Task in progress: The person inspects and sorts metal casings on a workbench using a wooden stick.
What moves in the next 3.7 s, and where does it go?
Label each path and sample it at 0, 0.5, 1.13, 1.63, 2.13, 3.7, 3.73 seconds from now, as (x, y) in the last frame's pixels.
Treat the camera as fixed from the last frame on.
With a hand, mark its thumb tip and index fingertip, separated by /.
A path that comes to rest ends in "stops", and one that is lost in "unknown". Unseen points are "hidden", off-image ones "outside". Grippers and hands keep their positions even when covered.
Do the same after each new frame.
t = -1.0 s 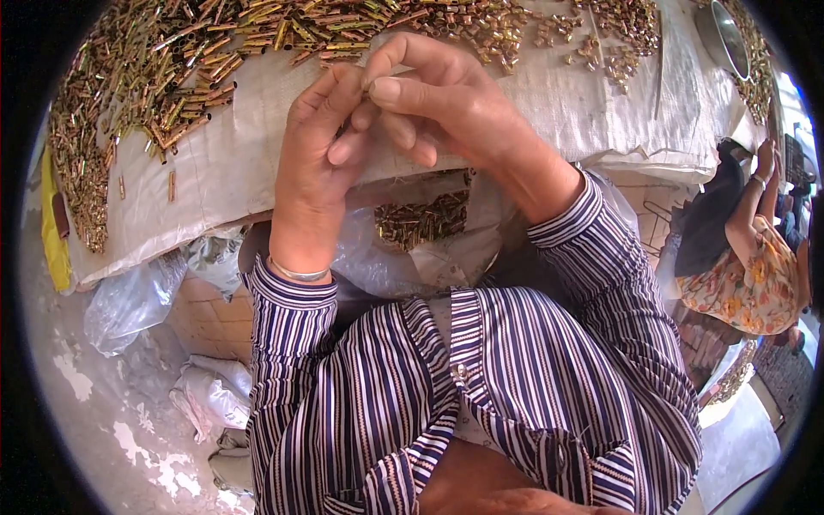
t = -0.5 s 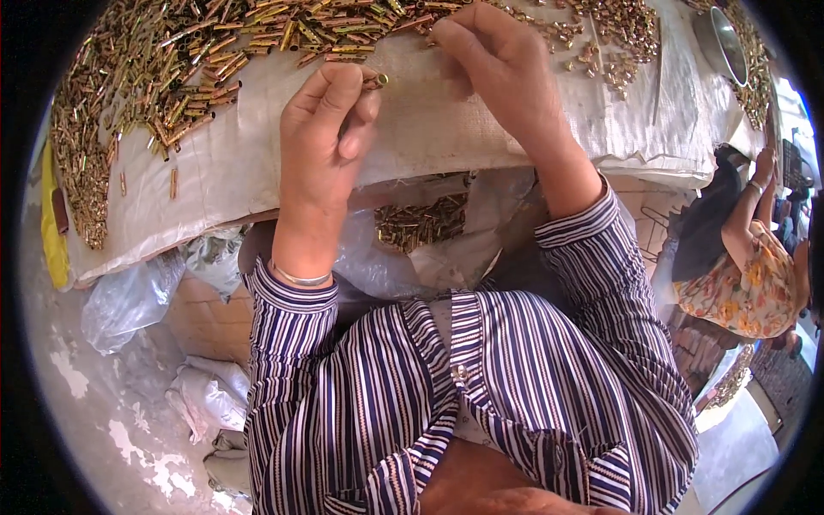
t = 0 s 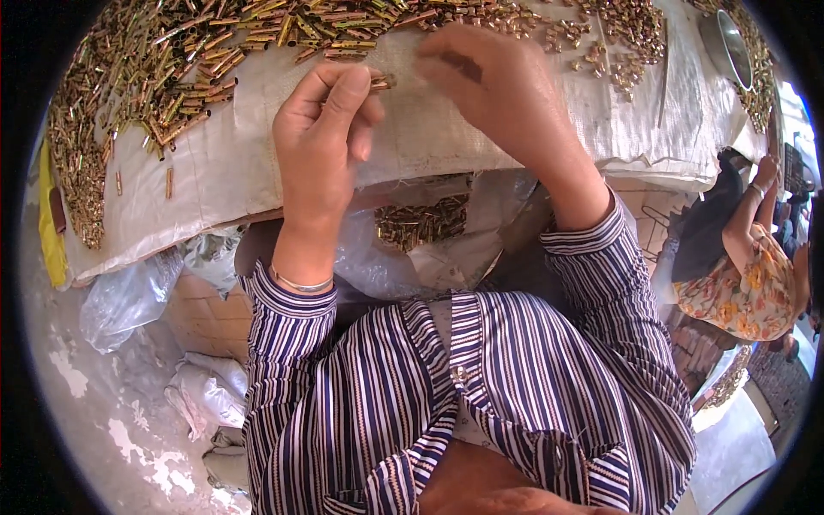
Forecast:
bunch of brass casings: hidden hidden hidden (295, 108) (330, 83) (334, 108) (334, 107)
brass tube casing: hidden hidden hidden (348, 66) (353, 66) (391, 69) (392, 68)
left hand: (360, 70)/(374, 80) (364, 72)/(386, 87) (345, 66)/(370, 80) (279, 53)/(301, 50) (349, 72)/(347, 56) (368, 61)/(377, 68) (367, 61)/(377, 68)
right hand: (432, 68)/(435, 53) (405, 82)/(401, 89) (449, 49)/(459, 39) (462, 53)/(460, 38) (441, 44)/(437, 47) (416, 75)/(421, 60) (416, 75)/(421, 59)

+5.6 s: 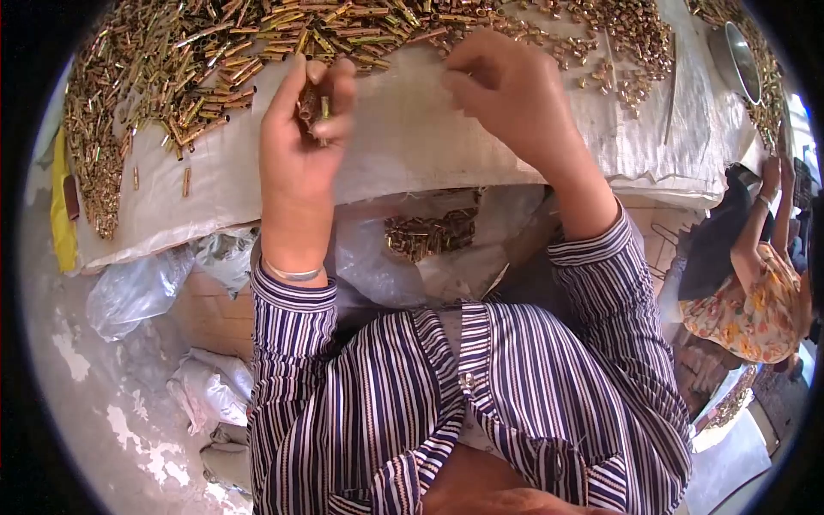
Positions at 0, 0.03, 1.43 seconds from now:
bunch of brass casings: (313, 113) (311, 112) (332, 113)
left hand: (305, 59)/(330, 58) (297, 56)/(322, 54) (379, 89)/(395, 85)
right hand: (452, 77)/(457, 66) (447, 78)/(453, 69) (427, 88)/(423, 81)

